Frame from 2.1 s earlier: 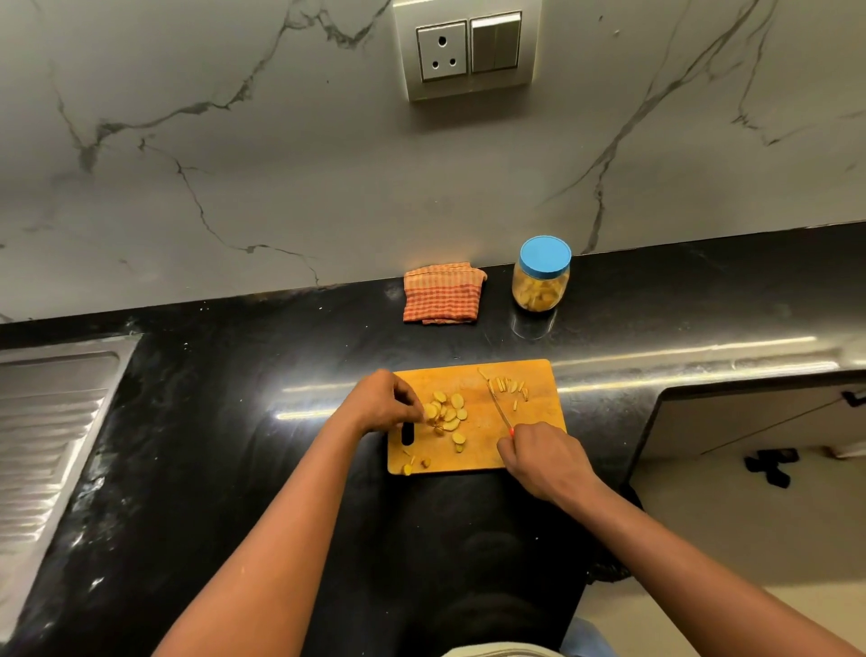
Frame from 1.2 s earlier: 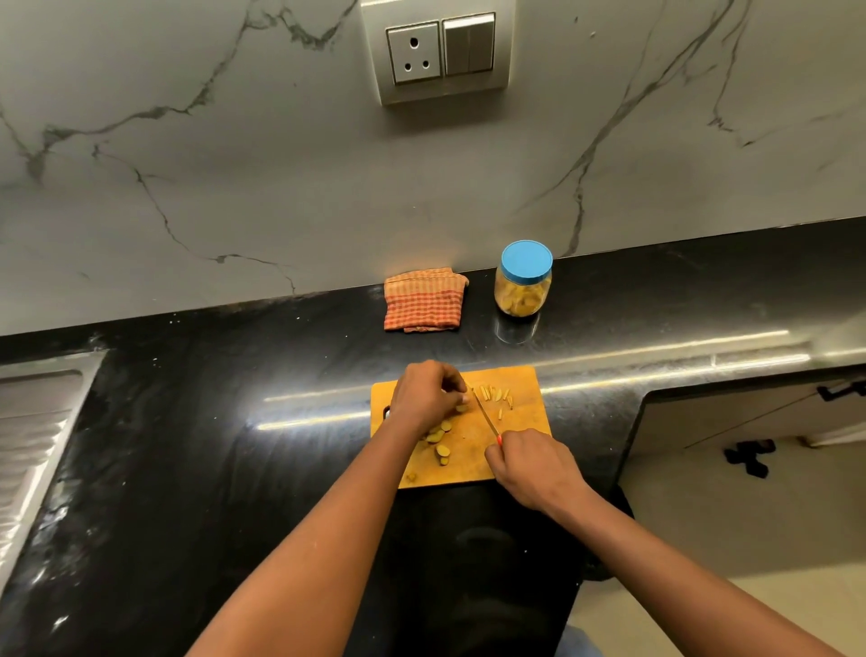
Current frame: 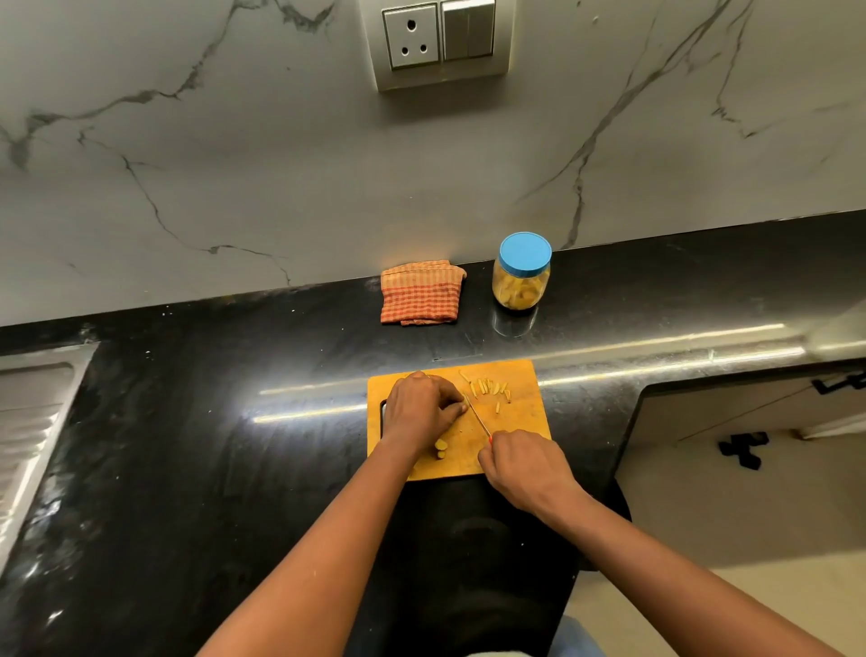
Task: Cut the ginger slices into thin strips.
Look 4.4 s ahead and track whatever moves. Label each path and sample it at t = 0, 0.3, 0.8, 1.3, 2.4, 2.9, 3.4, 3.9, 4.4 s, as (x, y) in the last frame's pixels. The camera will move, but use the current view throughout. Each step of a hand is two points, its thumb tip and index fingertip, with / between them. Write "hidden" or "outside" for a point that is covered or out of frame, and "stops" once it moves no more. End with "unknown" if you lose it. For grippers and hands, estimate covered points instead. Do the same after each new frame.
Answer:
right hand: (482, 439)/(496, 454) (478, 442)/(491, 457) (493, 460)/(503, 468) (477, 440)/(489, 457) (467, 435)/(479, 448) (483, 458)/(491, 466) (469, 446)/(481, 459) (466, 440)/(479, 457) (473, 450)/(483, 462)

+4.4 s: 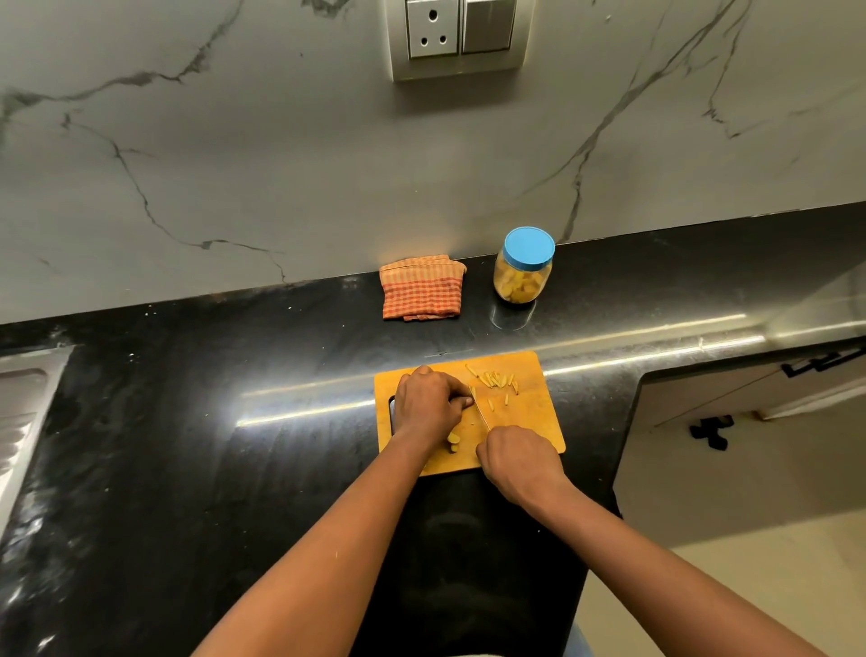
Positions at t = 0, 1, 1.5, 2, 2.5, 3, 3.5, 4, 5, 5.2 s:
left hand: (469, 396)/(467, 388) (469, 393)/(463, 386) (467, 391)/(464, 385) (468, 392)/(463, 384) (468, 392)/(461, 385) (467, 393)/(464, 387) (463, 389)/(461, 384) (461, 394)/(457, 388) (440, 389)/(449, 382) (448, 404)/(449, 396)

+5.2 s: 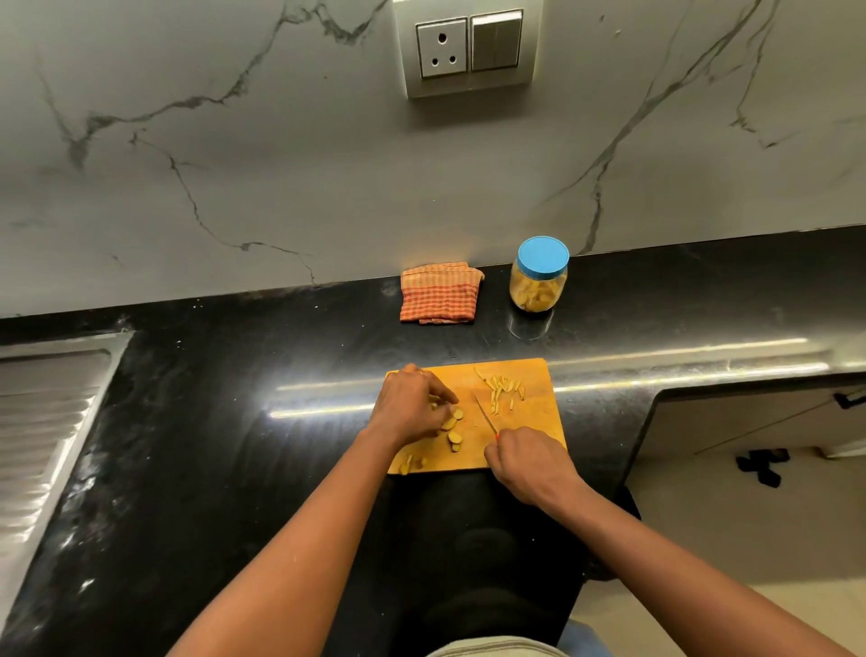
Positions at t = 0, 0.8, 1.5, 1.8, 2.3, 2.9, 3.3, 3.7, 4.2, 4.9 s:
ginger slice: (438, 404) (465, 403) (473, 397) (473, 396) (473, 401) stops
left hand: (452, 405)/(454, 398) (471, 402)/(466, 387) (474, 407)/(471, 398) (472, 404)/(470, 397) stops
right hand: (489, 439)/(504, 459) (494, 435)/(507, 454) (493, 436)/(503, 449) (492, 435)/(498, 443) (492, 449)/(502, 461) (485, 433)/(496, 449) (483, 432)/(490, 444) (495, 437)/(502, 451) (481, 438)/(491, 451) (494, 441)/(501, 455)

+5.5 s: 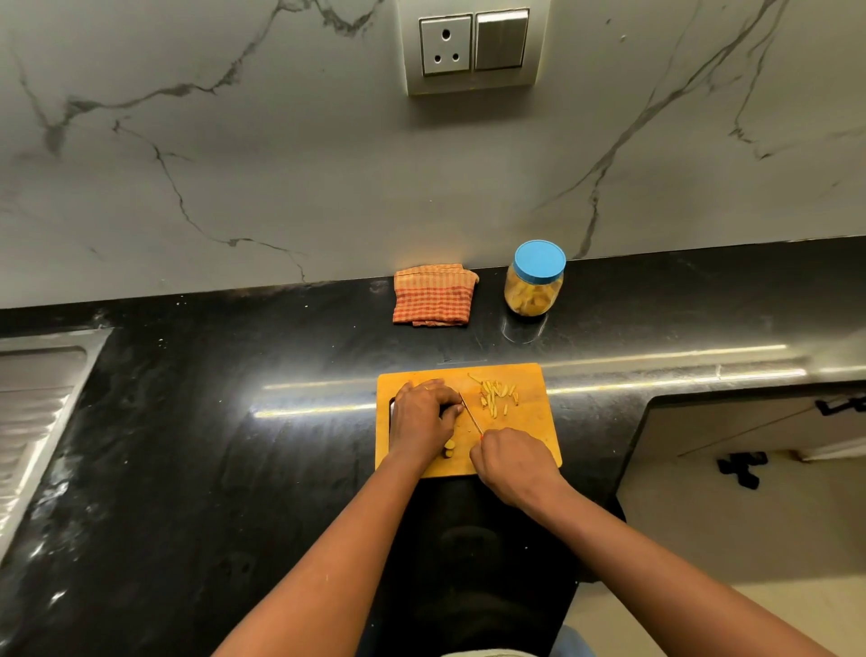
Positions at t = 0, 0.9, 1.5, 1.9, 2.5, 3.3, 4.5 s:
small stack of ginger slices: hidden hidden (439, 429) (443, 428) (447, 428) (459, 406) (457, 399)
left hand: (458, 407)/(460, 399) (460, 405)/(458, 398) (454, 447)/(447, 422) (453, 449)/(446, 438) (469, 437)/(461, 427) (464, 403)/(458, 388) (464, 397)/(471, 391)
right hand: (478, 440)/(486, 452) (494, 440)/(501, 451) (488, 440)/(497, 447) (490, 442)/(499, 448) (490, 433)/(503, 438) (491, 432)/(489, 405) (488, 433)/(485, 405)

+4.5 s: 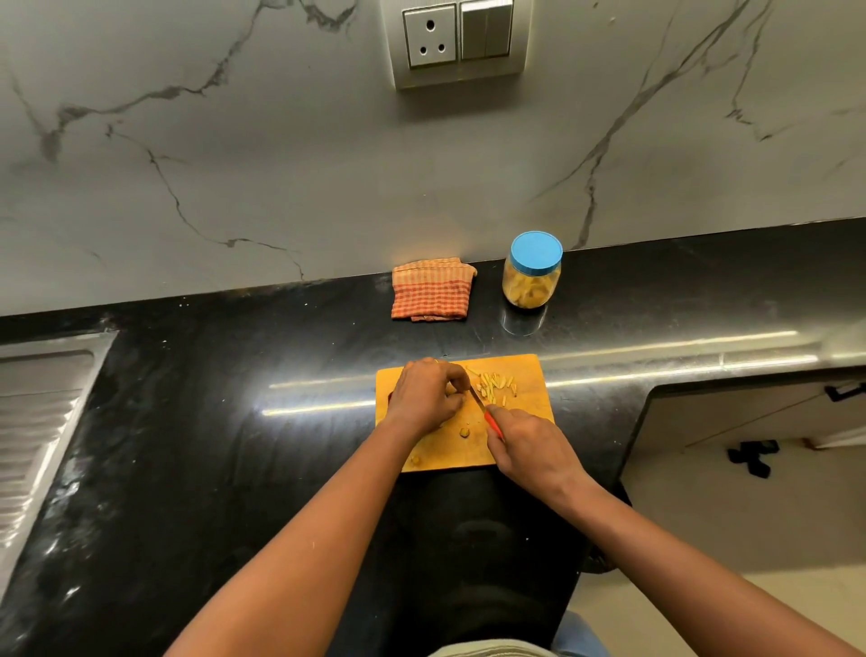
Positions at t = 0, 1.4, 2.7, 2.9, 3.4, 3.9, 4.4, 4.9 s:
small stack of ginger slices: (456, 393) hidden (440, 414) (442, 413) (456, 397) (469, 402) stops
left hand: (463, 391)/(469, 384) (481, 430)/(477, 412) (450, 421)/(438, 406) (454, 419)/(438, 407) (463, 393)/(466, 379) (472, 403)/(470, 387) (468, 407)/(465, 396) (472, 407)/(464, 396)
right hand: (486, 426)/(484, 398) (500, 438)/(500, 426) (496, 433)/(497, 414) (497, 432)/(498, 411) (502, 429)/(504, 411) (499, 435)/(501, 408) (488, 441)/(487, 412) (488, 447)/(484, 414)

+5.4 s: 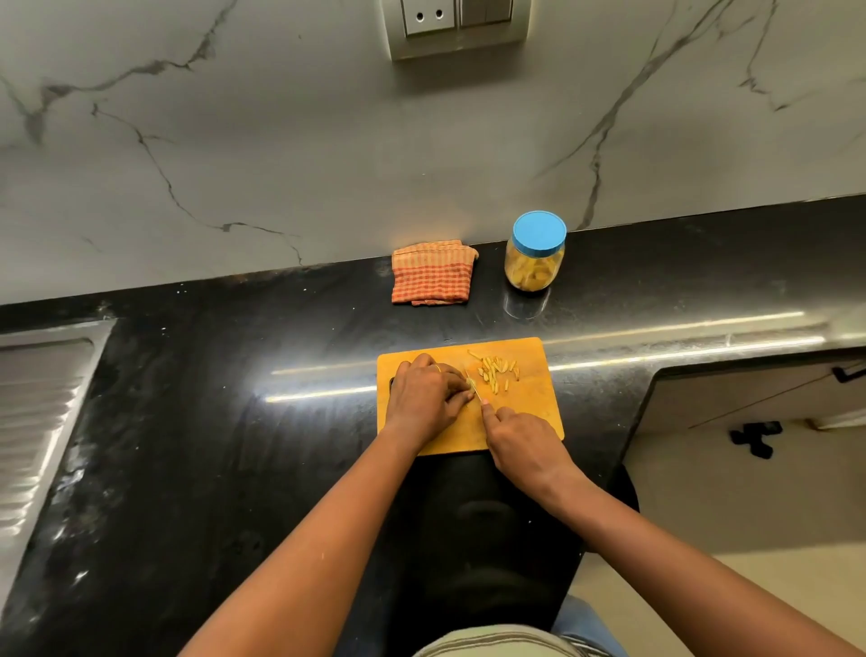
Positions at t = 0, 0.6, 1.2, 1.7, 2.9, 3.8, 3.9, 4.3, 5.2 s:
right hand: (493, 424)/(479, 386) (484, 421)/(479, 387) (483, 424)/(477, 391) (483, 419)/(475, 385) (482, 429)/(476, 394) (483, 432)/(480, 401) (482, 434)/(479, 404) (481, 429)/(474, 397) (481, 430)/(475, 398)

